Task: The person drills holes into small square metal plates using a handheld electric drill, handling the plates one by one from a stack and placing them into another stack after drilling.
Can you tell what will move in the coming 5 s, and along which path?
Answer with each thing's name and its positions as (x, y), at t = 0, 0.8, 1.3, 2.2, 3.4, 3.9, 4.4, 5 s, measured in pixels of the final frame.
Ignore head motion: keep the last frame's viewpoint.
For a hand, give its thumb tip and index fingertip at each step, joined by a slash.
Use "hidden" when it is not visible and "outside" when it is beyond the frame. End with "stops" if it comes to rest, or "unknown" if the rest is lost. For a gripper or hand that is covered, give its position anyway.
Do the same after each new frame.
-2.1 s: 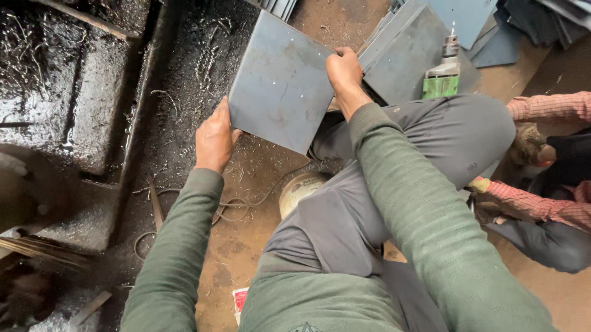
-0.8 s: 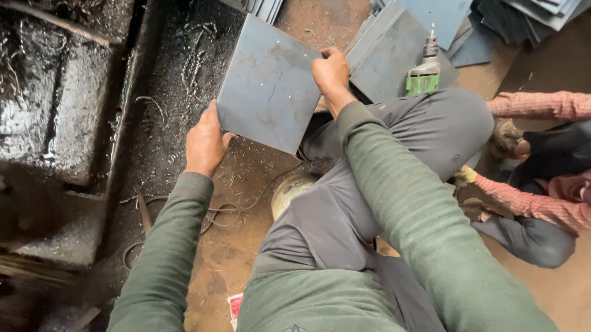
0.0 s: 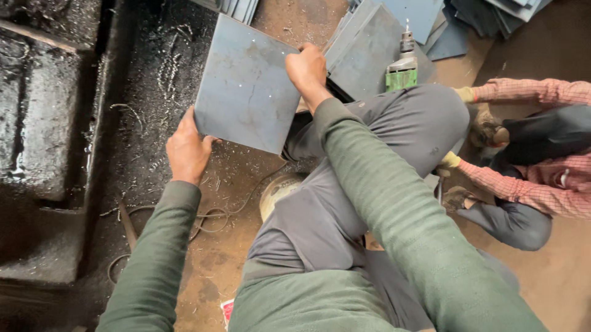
square metal plate with drilled holes: (249, 85) (258, 89) (418, 151) stops
green electric drill: (403, 72) (403, 72) (403, 72) (423, 78) (388, 212) (388, 211) (395, 205) (404, 189)
left hand: (218, 138)/(191, 107) (226, 138)/(205, 109) (504, 193)/(518, 175) (422, 126)/(426, 108) (381, 232)/(384, 217) (385, 234)/(383, 220) (396, 233)/(387, 220) (399, 205)/(402, 190)
right hand: (297, 60)/(299, 51) (286, 51)/(304, 28) (521, 246)/(516, 243) (504, 281)/(502, 276) (402, 205)/(402, 196) (403, 204)/(400, 196) (415, 200)/(413, 197) (417, 197)/(414, 188)

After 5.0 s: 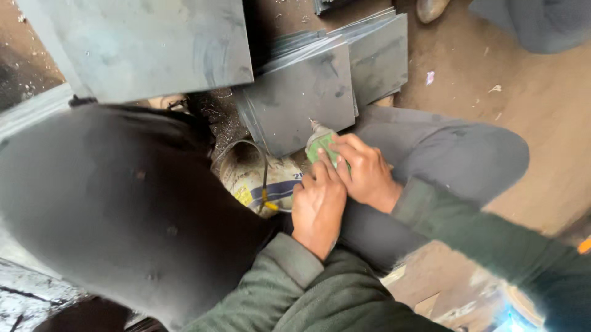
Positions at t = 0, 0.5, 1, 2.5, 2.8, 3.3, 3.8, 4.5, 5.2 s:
green electric drill: (324, 149) (335, 127) (340, 120) (340, 114) (340, 120) (341, 158) (314, 168) (312, 164) (311, 164)
left hand: (325, 183)/(320, 159) (330, 174)/(323, 144) (330, 176)/(324, 148) (334, 174)/(324, 142) (333, 169)/(324, 138) (317, 190)/(323, 151) (299, 199)/(314, 160) (298, 193)/(311, 155) (298, 196)/(307, 153)
right hand: (340, 158)/(332, 147) (345, 155)/(336, 142) (352, 154)/(342, 139) (355, 153)/(343, 136) (351, 150)/(342, 138) (340, 159)/(337, 148) (308, 164)/(308, 143) (307, 164)/(308, 142) (305, 158)/(308, 139)

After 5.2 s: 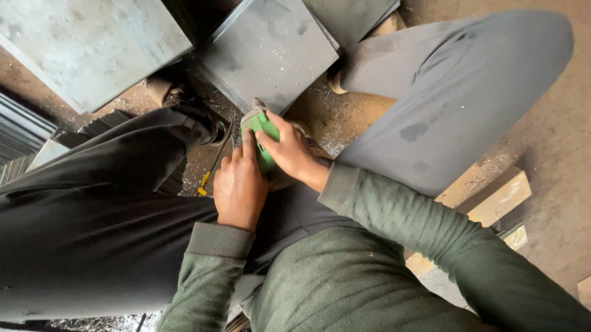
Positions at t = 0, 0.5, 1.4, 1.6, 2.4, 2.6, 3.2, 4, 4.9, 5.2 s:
green electric drill: (261, 138) (259, 135) (258, 127) (254, 126) (259, 124) (262, 122) (263, 123) (264, 128) (263, 134) (261, 121)
left hand: (256, 175)/(245, 130) (251, 167)/(248, 125) (253, 170)/(245, 121) (251, 157)/(241, 114) (251, 161)/(249, 121) (250, 160)/(249, 122) (251, 165)/(249, 121) (254, 161)/(248, 126) (251, 160)/(247, 113) (243, 167)/(244, 109)
right hand: (259, 134)/(268, 112) (262, 135)/(270, 111) (257, 128)/(267, 103) (259, 159)/(255, 111) (274, 156)/(258, 111) (275, 158)/(263, 113) (277, 156)/(262, 110) (278, 162)/(261, 116) (270, 153)/(260, 108) (260, 149)/(258, 109)

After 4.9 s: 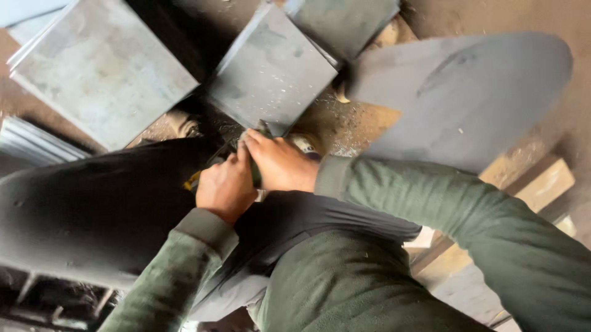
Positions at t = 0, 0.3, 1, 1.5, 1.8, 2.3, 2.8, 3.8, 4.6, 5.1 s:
green electric drill: (255, 155) (251, 144) (246, 125) (244, 121) (245, 120) (247, 120) (247, 123) (244, 119) (250, 117) (249, 112)
left hand: (247, 179)/(238, 139) (240, 186)/(233, 137) (242, 159)/(230, 120) (240, 154)/(228, 117) (239, 156)/(230, 118) (246, 155)/(230, 120) (242, 158)/(229, 124) (250, 152)/(229, 127) (248, 154)/(236, 131) (244, 148)/(234, 128)
right hand: (263, 171)/(248, 133) (253, 169)/(246, 134) (245, 148)/(239, 116) (245, 148)/(238, 114) (244, 149)/(241, 114) (243, 143)/(240, 112) (256, 149)/(239, 113) (249, 141)/(233, 119) (249, 137)/(232, 114) (246, 132)/(233, 112)

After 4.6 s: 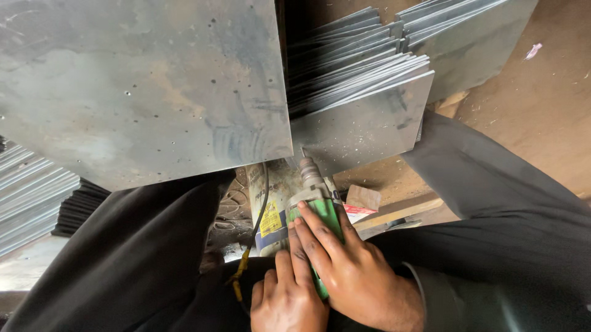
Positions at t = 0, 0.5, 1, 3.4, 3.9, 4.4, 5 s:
green electric drill: (316, 219) (316, 212) (312, 211) (333, 181) (339, 183) (354, 215) (377, 210)
left hand: (301, 266)/(288, 224) (301, 260)/(287, 222) (300, 262)/(286, 213) (310, 208)/(323, 177) (310, 207)/(332, 182) (321, 240)/(350, 218) (358, 266)/(359, 259)

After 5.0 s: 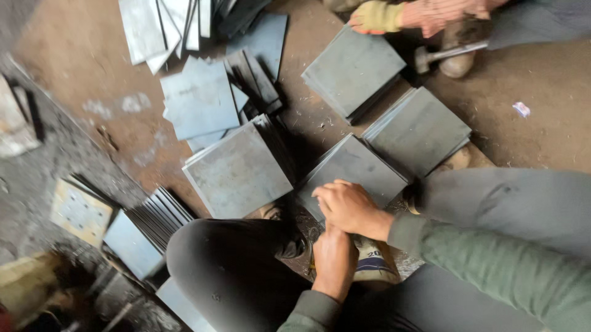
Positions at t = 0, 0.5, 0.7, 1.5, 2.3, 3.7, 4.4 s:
green electric drill: (328, 185) (325, 169) (325, 174) (328, 171) (331, 172) (330, 172) (354, 204)
left hand: (345, 234)/(342, 227) (341, 218)/(333, 201) (339, 216)/(328, 194) (336, 205)/(329, 193) (342, 203)/(331, 191) (342, 214)/(327, 187) (351, 239)/(343, 200)
right hand: (316, 198)/(314, 195) (313, 171)/(307, 160) (317, 168)/(310, 161) (324, 156)/(314, 164) (321, 162)/(316, 169) (334, 168)/(319, 166) (387, 191)/(372, 193)

